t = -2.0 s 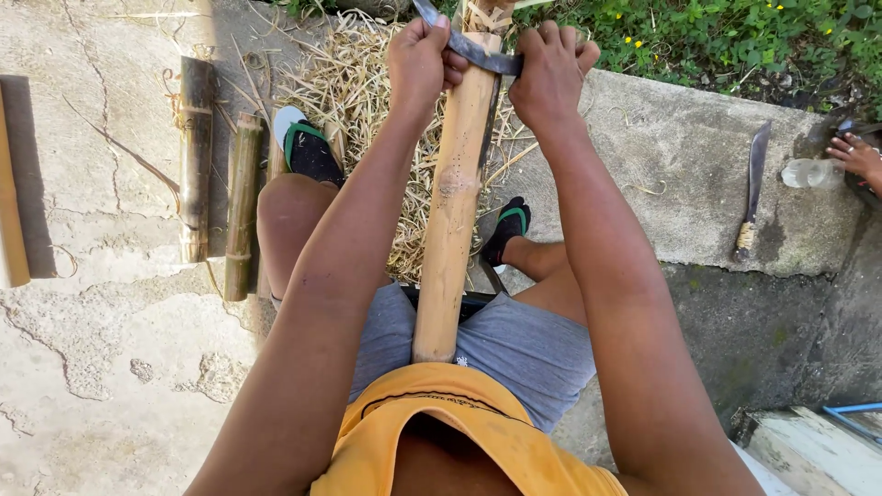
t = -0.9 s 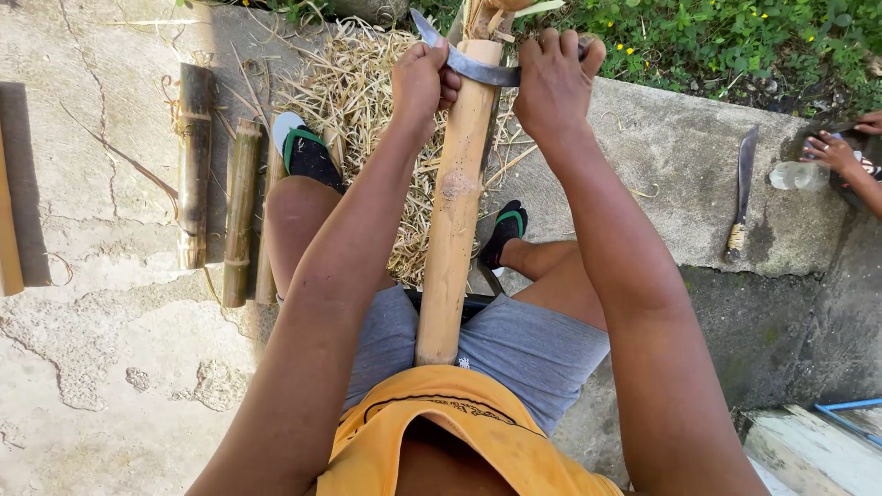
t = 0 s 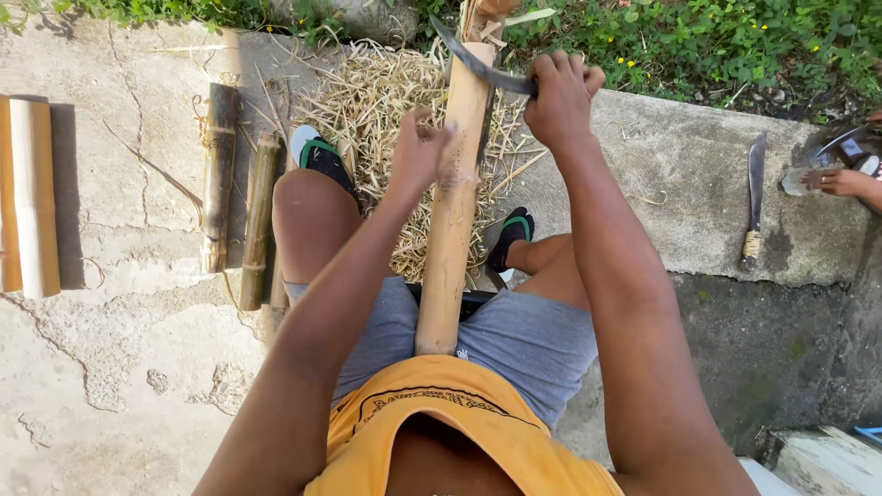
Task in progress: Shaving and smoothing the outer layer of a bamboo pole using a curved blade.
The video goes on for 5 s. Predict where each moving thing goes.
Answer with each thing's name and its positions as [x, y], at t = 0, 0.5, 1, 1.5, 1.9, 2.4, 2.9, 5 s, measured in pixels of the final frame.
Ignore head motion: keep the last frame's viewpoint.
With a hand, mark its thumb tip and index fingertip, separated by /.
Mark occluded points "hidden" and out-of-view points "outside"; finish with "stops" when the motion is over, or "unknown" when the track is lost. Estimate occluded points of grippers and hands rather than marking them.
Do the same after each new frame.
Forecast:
curved sickle blade: [496, 79] [573, 107] [503, 86] [491, 42] [490, 80] [481, 173] [480, 94] [490, 57]
left hand: [453, 120]/[431, 113] [472, 219]/[459, 177] [459, 88]/[455, 63] [462, 24]/[452, 25] [455, 62]/[448, 65] [448, 156]/[437, 158] [448, 78]/[437, 82] [427, 43]/[424, 55]
right hand: [542, 90]/[534, 76] [570, 160]/[581, 144] [525, 105]/[522, 132] [509, 54]/[512, 83] [504, 90]/[512, 114] [490, 184]/[497, 206] [498, 106]/[501, 134] [501, 66]/[508, 93]

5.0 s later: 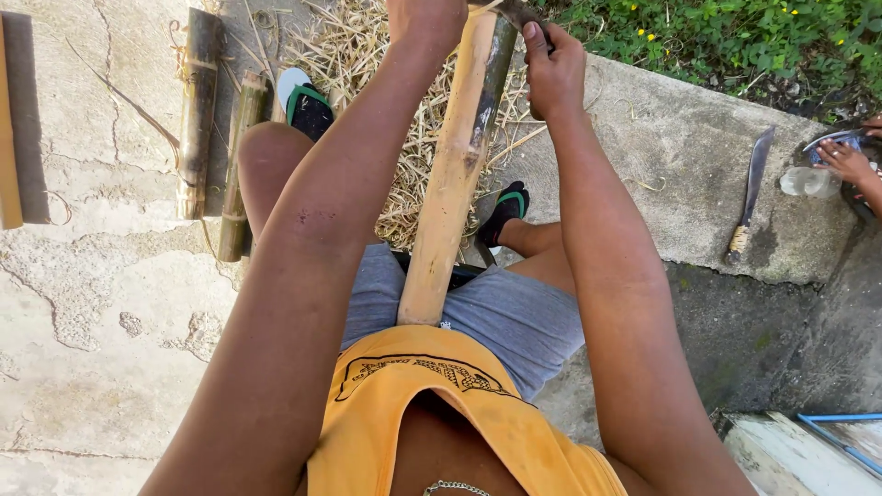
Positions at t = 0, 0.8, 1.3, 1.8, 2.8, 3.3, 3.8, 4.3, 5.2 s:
curved sickle blade: [515, 11] [469, 165] [497, 44] [514, 8] [464, 196] [508, 30] [518, 26] [497, 96] [499, 84]
left hand: outside [440, 148]/[432, 147] [456, 24]/[445, 31] unknown
right hand: [528, 23]/[529, 54] [488, 178]/[491, 200] [511, 60]/[515, 90] [520, 19]/[530, 47] [482, 205]/[487, 223] [524, 48]/[522, 75] [529, 47]/[523, 73] [506, 112]/[504, 131] [511, 105]/[510, 129]

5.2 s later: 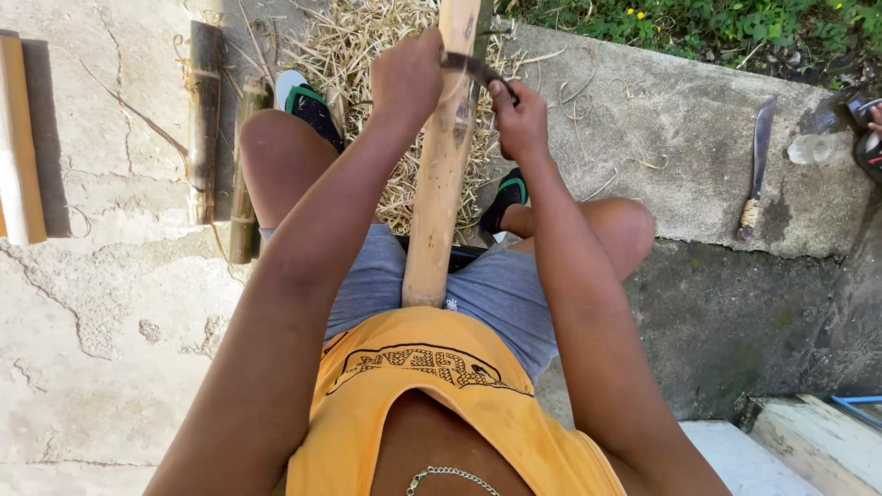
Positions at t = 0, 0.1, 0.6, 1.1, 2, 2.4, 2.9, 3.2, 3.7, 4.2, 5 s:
curved sickle blade: [478, 69] [481, 61] [477, 159] [553, 86] [486, 21] outside outside outside outside stops
long partly shaved bamboo pole: [446, 142] [446, 142] [446, 142] [455, 126] [463, 131] stops
left hand: [433, 59]/[430, 63] [444, 36]/[437, 39] [424, 144]/[414, 127] [468, 193]/[441, 157] outside outside outside outside outside outside outside
right hand: [491, 88]/[495, 114] [494, 78]/[498, 104] [492, 181]/[492, 202] [554, 153]/[563, 144] [534, 35]/[525, 22] outside outside outside [545, 2]/outside outside outside

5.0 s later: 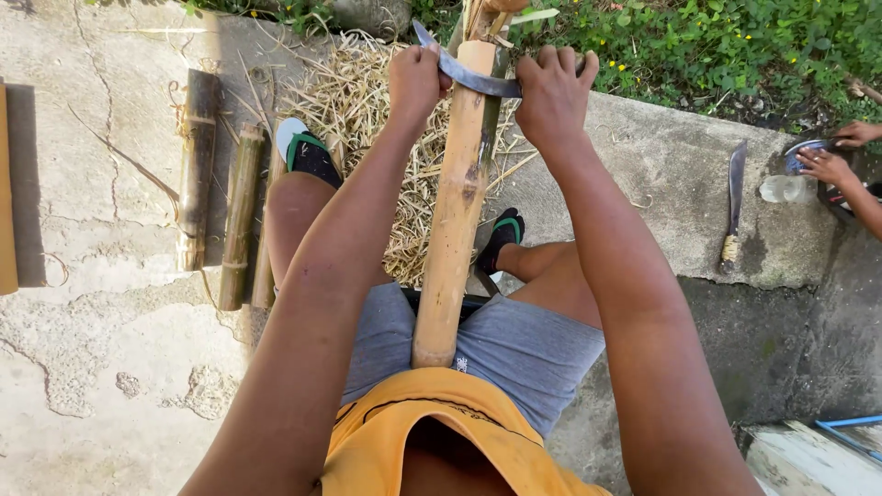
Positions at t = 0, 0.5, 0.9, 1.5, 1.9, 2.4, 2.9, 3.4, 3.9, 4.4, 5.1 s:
curved sickle blade: [482, 84] [504, 64] [519, 54] [509, 110] [499, 173] [490, 196] [478, 213] [483, 172] [487, 171] [486, 188] [496, 87]
left hand: [431, 41]/[444, 63] [451, 9]/[425, 15] [481, 35]/[471, 37] [477, 93]/[463, 97] [465, 156]/[455, 160] [450, 186]/[443, 190] [444, 201]/[432, 204] [450, 158]/[439, 162] [458, 157]/[444, 158] [451, 177]/[440, 181] [437, 77]/[433, 79]
right hand: [536, 87]/[526, 74] [519, 104]/[521, 90] [543, 63]/[532, 97] [526, 121]/[529, 146] [513, 185]/[514, 207] [506, 204]/[512, 222] [497, 220]/[505, 237] [501, 183]/[509, 204] [506, 183]/[501, 204] [501, 200]/[500, 216] [519, 104]/[511, 130]

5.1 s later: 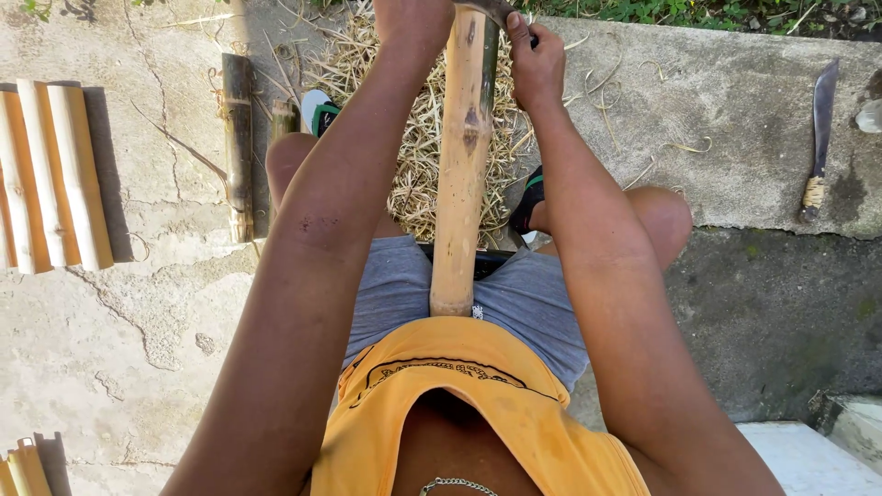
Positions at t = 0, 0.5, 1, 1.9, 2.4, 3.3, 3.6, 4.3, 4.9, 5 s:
curved sickle blade: [493, 7] [488, 54] [482, 149] [476, 103] [566, 114] [478, 68] outside [477, 110] [475, 2] outside
left hand: [434, 7]/[430, 10] [444, 40]/[440, 44] [442, 149]/[430, 152] [436, 97]/[426, 107] [489, 189]/[445, 156] [441, 57]/[434, 36] outside [433, 99]/[431, 101] outside/[427, 1] outside
right hand: [512, 19]/[514, 54] [506, 71]/[512, 102] [496, 155]/[505, 176] [495, 111]/[518, 135] [591, 159]/[556, 185] [496, 79]/[518, 110] outside/[523, 39] [490, 121]/[515, 140] [493, 15]/[526, 49] outside/[528, 33]

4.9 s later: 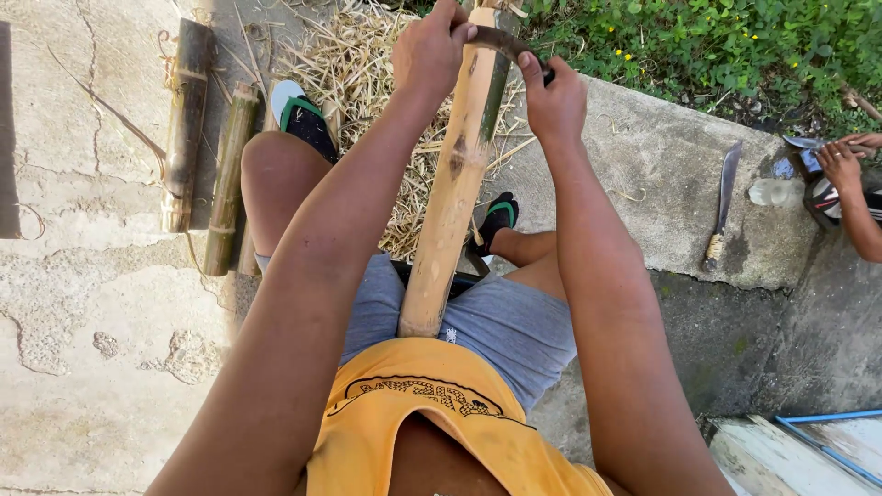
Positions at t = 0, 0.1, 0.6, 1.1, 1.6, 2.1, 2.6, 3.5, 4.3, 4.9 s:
curved sickle blade: [506, 41] [508, 39] [474, 181] [510, 60] [506, 83] [505, 110] [475, 209] [513, 51] [504, 103] [499, 131]
left hand: [473, 27]/[460, 29] [475, 17]/[464, 17] [442, 163]/[429, 168] [483, 38]/[468, 37] [475, 61]/[460, 65] [470, 78]/[457, 82] [443, 200]/[430, 200] [482, 30]/[466, 28] [475, 82]/[454, 83] [452, 112]/[447, 110]
right hand: [521, 57]/[540, 93] [526, 45]/[545, 80] [489, 191]/[506, 212] [528, 72]/[532, 104] [519, 96]/[530, 125] [516, 123]/[522, 152] [491, 210]/[497, 224] [525, 66]/[525, 93] [520, 111]/[521, 137] [504, 142]/[523, 155]

